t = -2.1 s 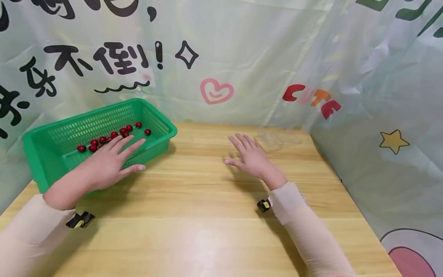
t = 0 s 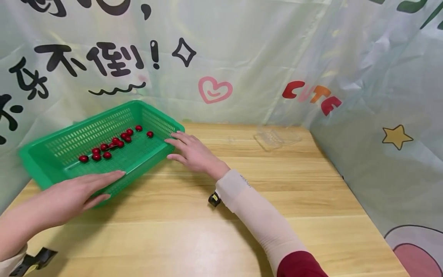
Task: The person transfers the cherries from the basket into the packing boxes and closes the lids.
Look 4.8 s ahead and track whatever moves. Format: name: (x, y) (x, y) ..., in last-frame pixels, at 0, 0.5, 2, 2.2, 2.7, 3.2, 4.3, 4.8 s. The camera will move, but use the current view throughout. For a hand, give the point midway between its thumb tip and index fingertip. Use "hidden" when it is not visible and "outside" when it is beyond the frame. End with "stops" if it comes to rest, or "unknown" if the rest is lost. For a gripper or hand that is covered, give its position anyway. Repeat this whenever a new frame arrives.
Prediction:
green plastic basket: (104, 148) (115, 153) (141, 154) (147, 154) (162, 157) (173, 159) stops
left hand: (119, 187) (139, 196) (142, 196) (136, 186) (124, 165) (129, 160) (142, 144) (142, 145)
right hand: (169, 149) (180, 143) (185, 163) (191, 161) (205, 161) (217, 158) (261, 131) (267, 135)

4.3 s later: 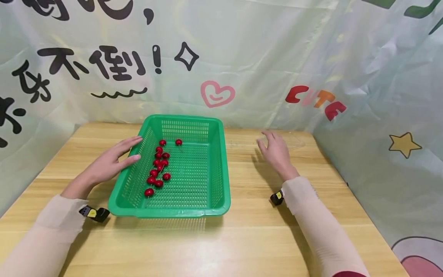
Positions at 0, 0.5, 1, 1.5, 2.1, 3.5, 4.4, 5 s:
green plastic basket: (176, 165) (176, 165) (179, 165) (179, 165) (182, 166) (189, 168) stops
clear plastic clamshell box: (279, 143) (278, 142) (274, 145) (268, 149) (260, 158) (256, 176) stops
left hand: (143, 148) (143, 149) (145, 150) (147, 146) (149, 149) (156, 154) stops
right hand: (264, 136) (270, 140) (266, 154) (264, 164) (261, 177) (271, 200) (233, 149) (191, 119)

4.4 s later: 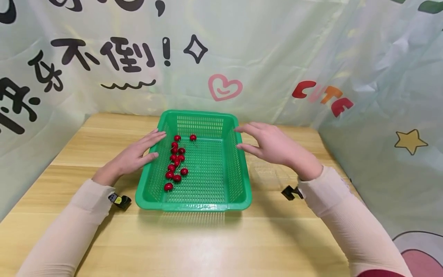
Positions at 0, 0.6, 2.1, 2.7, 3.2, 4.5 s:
red cherry: (182, 151) (182, 151) (182, 151) (182, 151) (179, 151) (178, 139)
right hand: (240, 141) (201, 111) (177, 137) (180, 149) (179, 153) (182, 139)

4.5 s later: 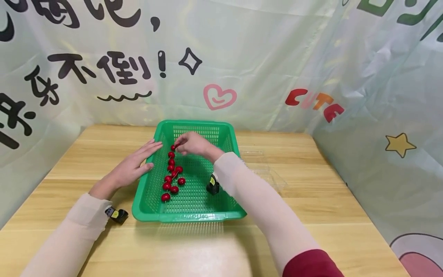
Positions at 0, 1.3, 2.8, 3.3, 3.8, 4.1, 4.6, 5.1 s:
red cherry: (174, 147) (202, 128) (262, 154) (263, 169) (263, 183) (260, 189) (257, 193) (256, 187)
right hand: (178, 148) (202, 132) (265, 156) (264, 172) (264, 186) (262, 193) (259, 197) (257, 193)

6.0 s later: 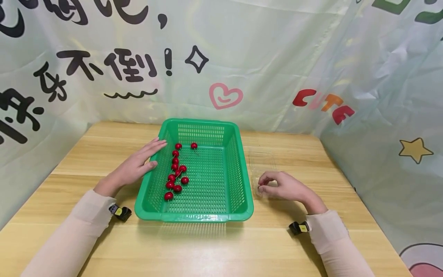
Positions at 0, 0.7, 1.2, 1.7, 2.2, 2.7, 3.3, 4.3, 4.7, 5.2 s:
red cherry: (260, 184) (258, 175) stops
right hand: (263, 189) (260, 166) (238, 150) (210, 132) (189, 127) (180, 135) (179, 150) (184, 169) stops

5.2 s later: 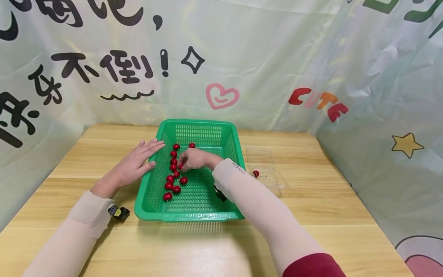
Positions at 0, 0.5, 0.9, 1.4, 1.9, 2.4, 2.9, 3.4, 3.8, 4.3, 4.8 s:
red cherry: (181, 166) (182, 162) (183, 155) (181, 149) (188, 139) (203, 129) (227, 126) (248, 130) (258, 140) (266, 156) (269, 168)
right hand: (183, 170) (183, 166) (183, 160) (181, 153) (188, 142) (203, 133) (227, 130) (249, 133) (259, 142) (269, 159) (270, 171)

